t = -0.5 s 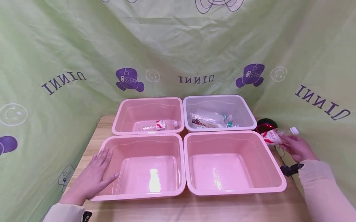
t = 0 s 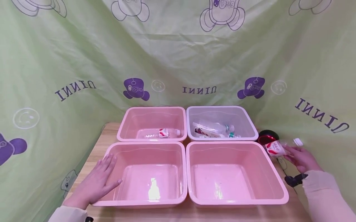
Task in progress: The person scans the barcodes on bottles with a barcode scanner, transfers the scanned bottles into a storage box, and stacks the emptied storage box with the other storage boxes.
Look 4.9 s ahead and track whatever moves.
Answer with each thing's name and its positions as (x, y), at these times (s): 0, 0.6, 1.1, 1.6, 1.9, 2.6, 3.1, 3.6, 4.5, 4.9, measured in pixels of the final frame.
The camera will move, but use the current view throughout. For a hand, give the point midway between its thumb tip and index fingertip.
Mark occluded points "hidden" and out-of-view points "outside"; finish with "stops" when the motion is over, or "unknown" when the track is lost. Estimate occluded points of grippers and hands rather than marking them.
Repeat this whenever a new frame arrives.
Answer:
clear plastic bottle with red and white label: (273, 148) (275, 148) (290, 131) (267, 114) (243, 112) (202, 113) (184, 115) (163, 120) (161, 129) (161, 129)

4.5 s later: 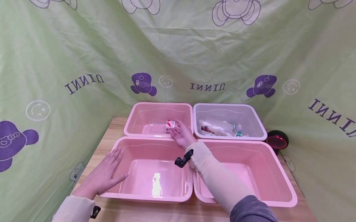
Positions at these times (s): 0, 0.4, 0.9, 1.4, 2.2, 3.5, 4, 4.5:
empty pink plastic storage box: (241, 173) (241, 173) (241, 173) (241, 173) (241, 173) (245, 173) (251, 176) (253, 157)
left hand: (124, 164) (124, 163) (124, 163) (126, 160) (165, 149) (206, 157) (201, 159) (189, 139)
right hand: (176, 122) (181, 126) (199, 130) (219, 132) (255, 142) (280, 159) unknown

